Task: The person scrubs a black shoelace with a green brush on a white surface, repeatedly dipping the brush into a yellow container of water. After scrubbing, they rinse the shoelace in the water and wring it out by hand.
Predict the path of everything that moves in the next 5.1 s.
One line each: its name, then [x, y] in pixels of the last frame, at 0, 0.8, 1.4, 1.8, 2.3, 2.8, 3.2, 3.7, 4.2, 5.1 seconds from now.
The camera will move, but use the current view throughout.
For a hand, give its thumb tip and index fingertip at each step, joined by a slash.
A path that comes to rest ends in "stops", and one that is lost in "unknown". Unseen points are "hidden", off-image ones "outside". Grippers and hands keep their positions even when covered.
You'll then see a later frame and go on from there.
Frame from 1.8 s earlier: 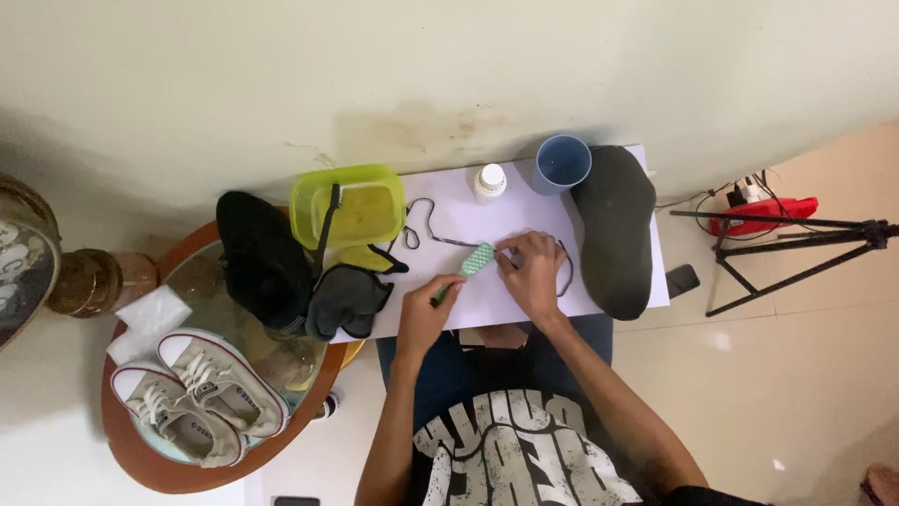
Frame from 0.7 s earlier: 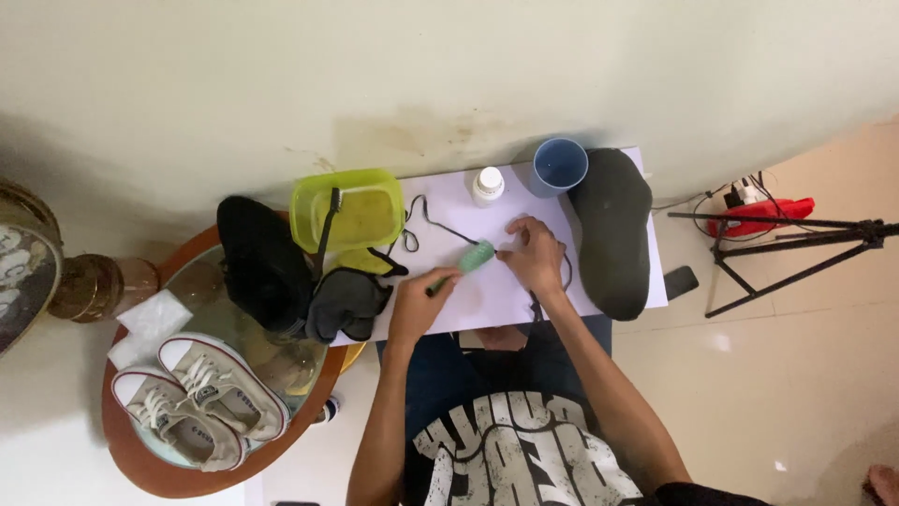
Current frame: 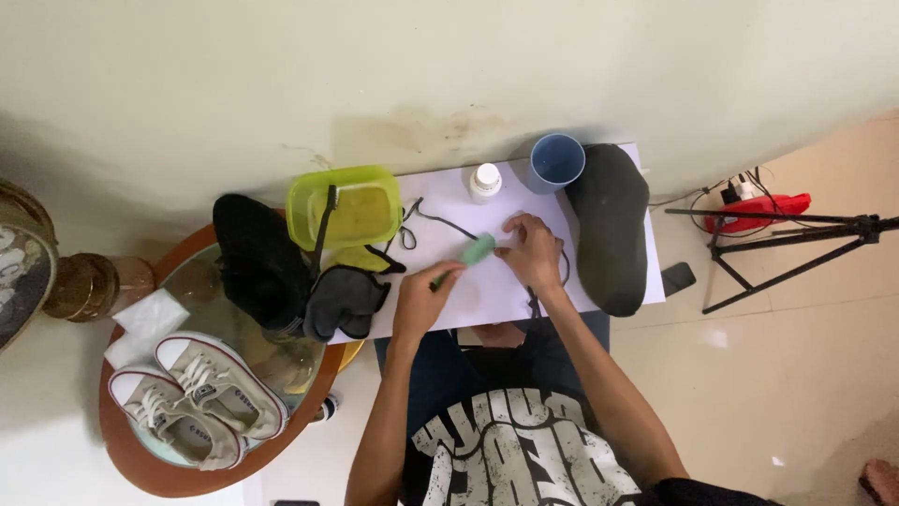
green brush: [469, 259] [415, 239] [440, 243] [415, 237] [464, 253] [477, 266] [473, 264] [433, 252] [369, 227] [431, 244]
black shoelace: [464, 232] [474, 239] [478, 241] [475, 239] [490, 243] [468, 238] [466, 237] [480, 246] stops
left hand: [459, 271]/[465, 266] [413, 258]/[420, 247] [424, 266]/[434, 252] [409, 258]/[421, 249] [443, 273]/[457, 269] [457, 280]/[471, 279] [455, 280]/[467, 279] [418, 271]/[429, 268] [366, 249]/[371, 235] [415, 273]/[414, 255]
right hand: [499, 253]/[506, 233] [499, 253]/[505, 237] [498, 254]/[505, 237] [499, 251]/[504, 240] [503, 249]/[502, 246] [505, 256]/[506, 255] [505, 259]/[512, 255] [506, 259]/[508, 263] [500, 258]/[501, 260] [506, 260]/[508, 261]

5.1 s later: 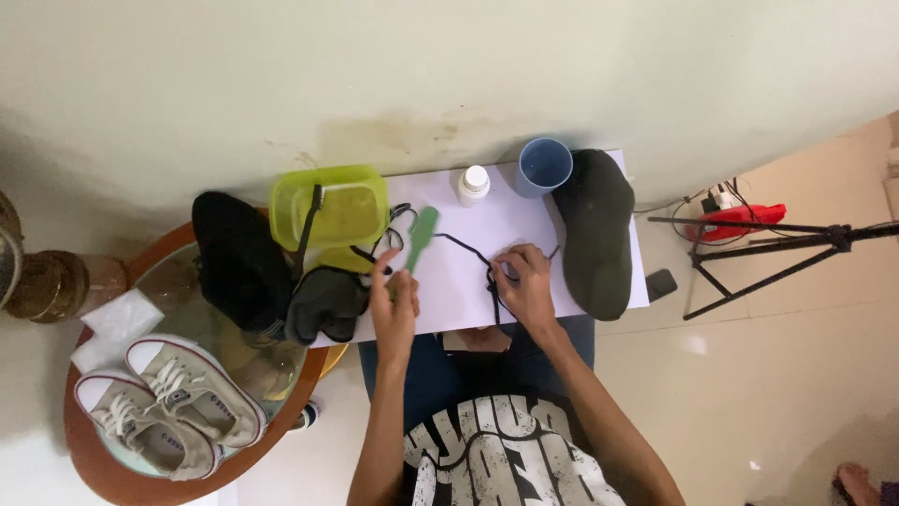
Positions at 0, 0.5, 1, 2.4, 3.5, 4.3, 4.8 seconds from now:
green brush: [417, 245] [457, 265] [422, 247] [418, 245] [435, 251] [445, 256] [445, 258]
left hand: [401, 273]/[400, 255] [433, 286]/[442, 273] [407, 279]/[409, 262] [402, 270]/[410, 265] [413, 267]/[420, 265] [423, 277]/[432, 273] [421, 277]/[427, 275]
right hand: [493, 262]/[495, 263] [492, 261]/[498, 267] [494, 265]/[503, 247] [492, 260]/[502, 247] [490, 271]/[498, 270] [492, 258]/[491, 260] [494, 263]/[495, 255]

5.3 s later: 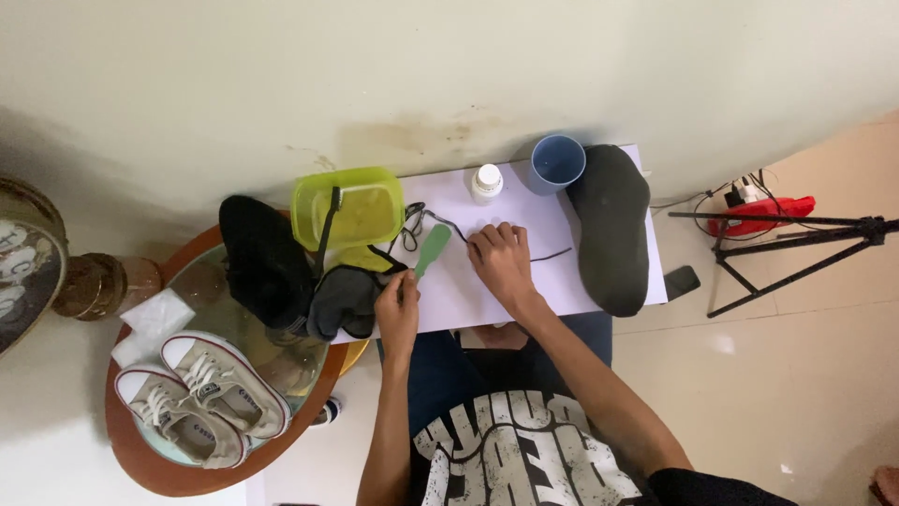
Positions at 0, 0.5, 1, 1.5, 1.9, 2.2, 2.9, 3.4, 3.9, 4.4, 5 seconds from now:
green brush: [428, 253] [454, 253] [430, 238] [462, 264] [449, 252] [469, 263] [466, 258] [435, 242] [457, 255] [431, 237] [437, 247]
black shoelace: [457, 231] [485, 249] [476, 245] [461, 241] [481, 247] [465, 238] [463, 235] [475, 239] [457, 232] [472, 238] [473, 243]
left hand: [408, 273]/[421, 276] [431, 267]/[439, 266] [415, 263]/[422, 258] [438, 275]/[446, 273] [428, 272]/[434, 268] [444, 278]/[453, 275] [440, 276]/[449, 272] [416, 265]/[426, 263] [438, 271]/[444, 267] [415, 263]/[423, 255] [417, 268]/[424, 265]
right hand: [471, 245]/[472, 242] [500, 257]/[506, 259] [502, 258]/[509, 243] [502, 261]/[507, 247] [502, 258]/[508, 244] [501, 257]/[507, 244] [494, 250]/[503, 251] [497, 249]/[501, 254] stops

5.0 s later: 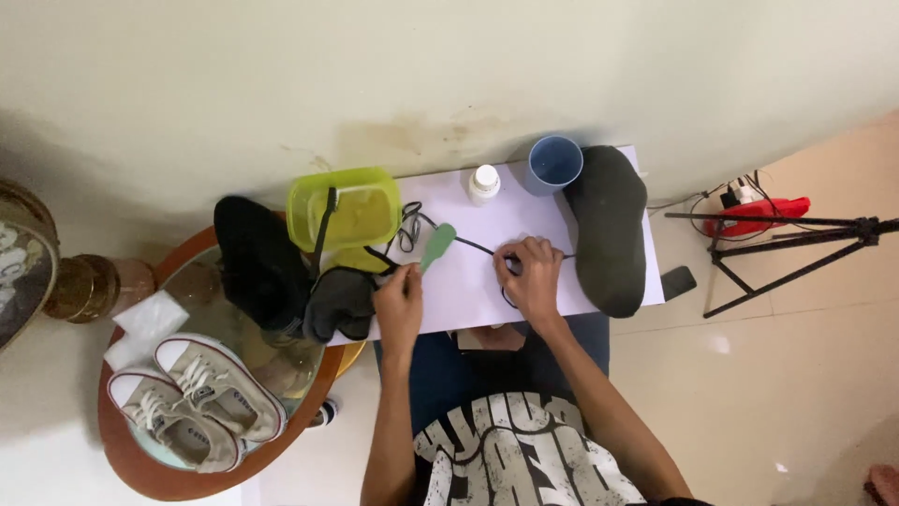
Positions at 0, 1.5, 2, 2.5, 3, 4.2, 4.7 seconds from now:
green brush: [434, 249] [369, 224] [450, 259] [459, 263] [436, 247] [469, 267] [431, 249]
black shoelace: [471, 245] [464, 241] [450, 234] [457, 233] [470, 242] [459, 239] [467, 242]
left hand: [414, 270]/[421, 267] [361, 259]/[353, 247] [424, 281]/[436, 271] [433, 284]/[442, 273] [414, 275]/[423, 264] [440, 290]/[448, 276] [407, 281]/[413, 269]

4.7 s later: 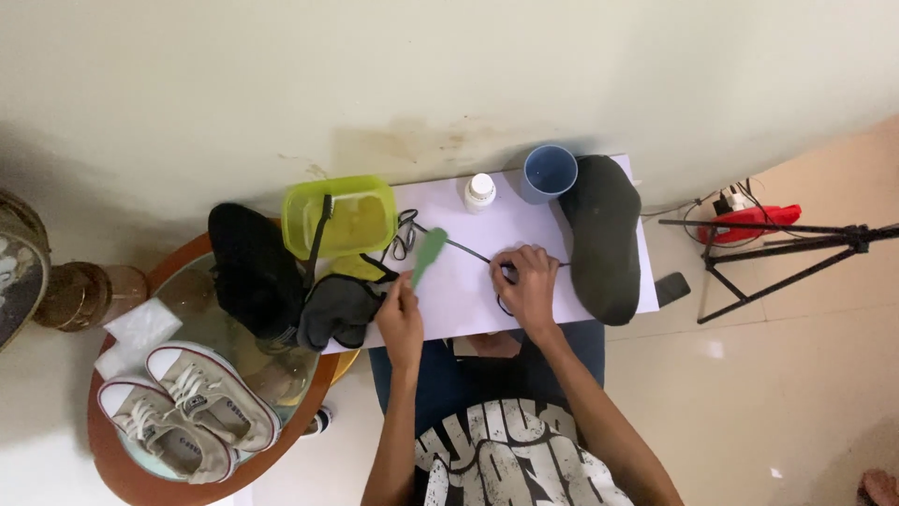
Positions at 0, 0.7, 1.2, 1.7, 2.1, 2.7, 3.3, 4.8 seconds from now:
green brush: [427, 256] [426, 255] [417, 250] [463, 271] [456, 269] [439, 254] [406, 249] [456, 267]
left hand: [403, 288]/[410, 276] [405, 290]/[409, 278] [398, 286]/[404, 273] [435, 294]/[444, 285] [429, 293]/[438, 283] [416, 288]/[423, 276] [389, 281]/[393, 269] [427, 288]/[434, 278]

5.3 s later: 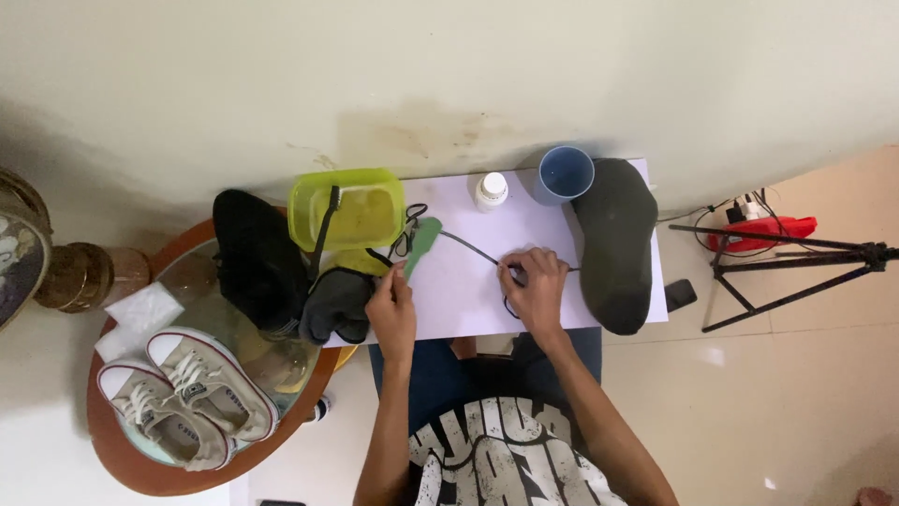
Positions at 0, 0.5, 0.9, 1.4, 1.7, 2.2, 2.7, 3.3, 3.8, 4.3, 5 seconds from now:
green brush: [420, 246] [470, 267] [471, 267] [426, 252] [421, 249] [464, 267] [435, 255] [471, 275] [422, 251] [466, 267] [471, 273]
left hand: [396, 275]/[404, 263] [441, 288]/[450, 277] [439, 290]/[450, 275] [401, 281]/[405, 265] [402, 284]/[406, 266] [438, 294]/[446, 275] [410, 283]/[411, 268] [441, 286]/[451, 277] [403, 286]/[404, 269] [437, 289]/[447, 276] [440, 291]/[447, 280]

